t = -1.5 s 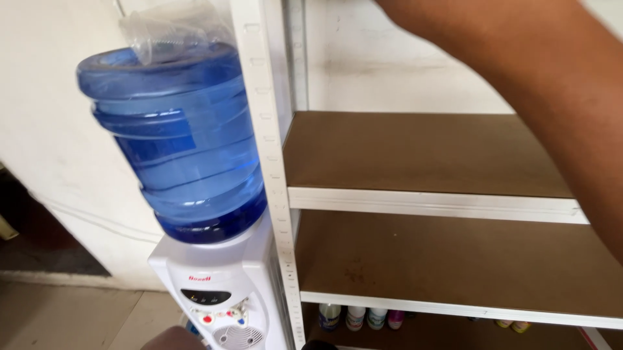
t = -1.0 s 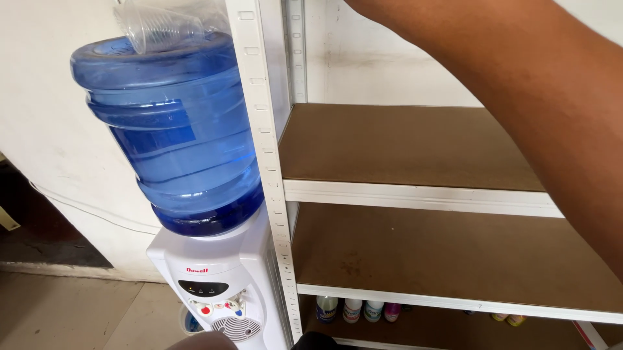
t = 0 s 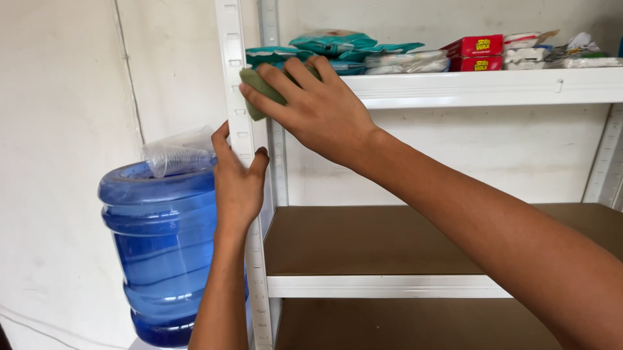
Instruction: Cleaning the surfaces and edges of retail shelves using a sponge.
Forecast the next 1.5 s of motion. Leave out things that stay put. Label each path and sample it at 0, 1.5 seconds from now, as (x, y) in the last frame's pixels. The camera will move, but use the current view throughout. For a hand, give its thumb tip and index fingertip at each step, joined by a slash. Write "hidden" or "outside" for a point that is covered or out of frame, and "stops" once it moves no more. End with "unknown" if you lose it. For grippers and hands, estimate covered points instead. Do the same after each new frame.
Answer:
green sponge: (263, 91) (243, 101)
right hand: (285, 103)/(244, 81) (271, 108)/(243, 95)

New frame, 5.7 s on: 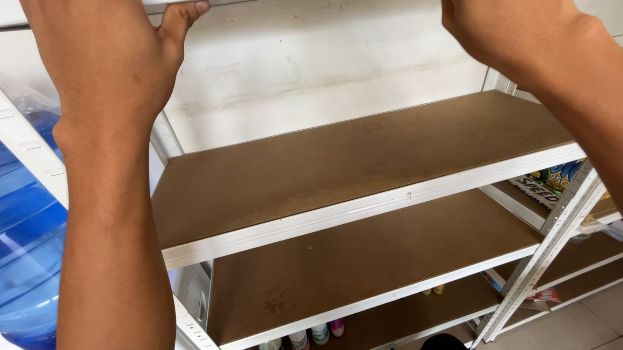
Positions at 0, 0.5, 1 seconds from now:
left hand: (186, 30)/(165, 12) (186, 29)/(158, 6) (165, 23)/(168, 31)

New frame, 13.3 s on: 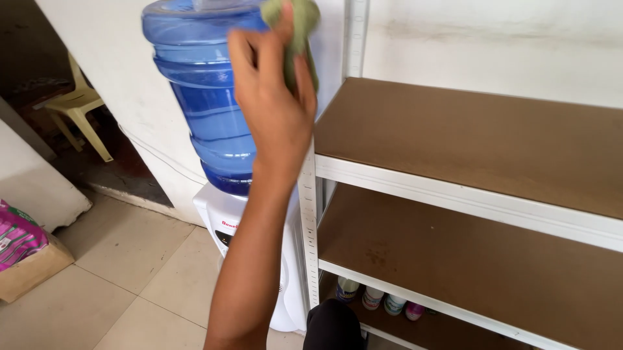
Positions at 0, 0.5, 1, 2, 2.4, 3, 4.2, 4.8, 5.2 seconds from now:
green sponge: (295, 34) (290, 159) (375, 158) (354, 69) (347, 71) (349, 64) (345, 81) (354, 68) (349, 79)
left hand: (295, 54)/(289, 33) (293, 169)/(288, 154) (349, 179)/(350, 166) (317, 76)/(273, 40) (319, 79)/(276, 38) (317, 77)/(273, 39) (317, 74)/(275, 38) stops

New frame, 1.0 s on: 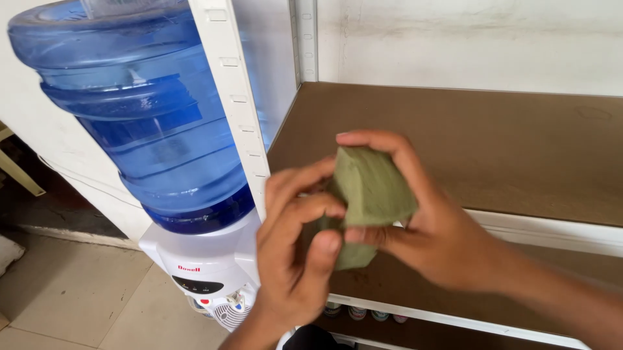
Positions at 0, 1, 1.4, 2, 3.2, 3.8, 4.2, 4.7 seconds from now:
green sponge: (368, 197) (324, 76) (316, 77) (318, 70) (315, 90) (324, 74) (319, 87) (314, 118)
left hand: (341, 231)/(339, 210) (286, 97)/(225, 56) (289, 99)/(229, 52) (286, 98)/(226, 54) (285, 92)/(229, 51) (283, 91)/(229, 53) (285, 93)/(233, 50) (285, 86)/(229, 46)
right hand: (347, 236)/(347, 142) (319, 84)/(310, 57) (326, 92)/(312, 62) (331, 81)/(312, 57) (322, 99)/(307, 74) (328, 81)/(324, 58) (324, 93)/(314, 76) (316, 129)/(299, 115)

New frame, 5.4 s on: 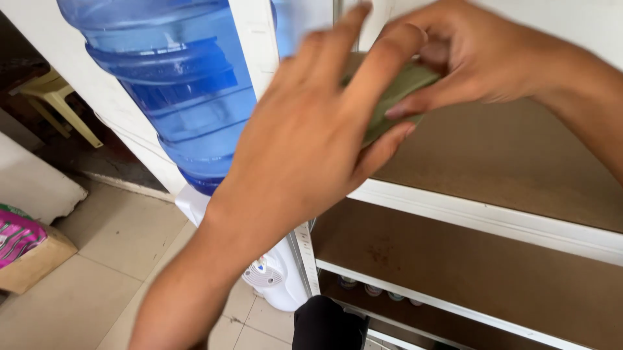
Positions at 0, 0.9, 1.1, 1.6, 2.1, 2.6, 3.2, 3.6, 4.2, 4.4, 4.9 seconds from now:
green sponge: (394, 92) (379, 128) (378, 133) (377, 110) (377, 88) (420, 130) (407, 157) (445, 174) (323, 51) (385, 49) (406, 72)
left hand: (400, 128)/(404, 31) (325, 135)/(331, 115) (344, 130)/(363, 112) (334, 136)/(342, 121) (331, 109)/(356, 59) (385, 125)/(442, 86) (351, 174)/(408, 127) (388, 169)/(469, 121) (364, 56)/(364, 48) (363, 56)/(364, 54) (372, 77)/(374, 76)
right hand: (404, 114)/(378, 80) (524, 97)/(512, 80) (525, 100)/(514, 82) (521, 109)/(511, 98) (518, 111)/(508, 102) (522, 114)/(508, 105) (521, 116)/(509, 106) (527, 116)/(515, 106) stops

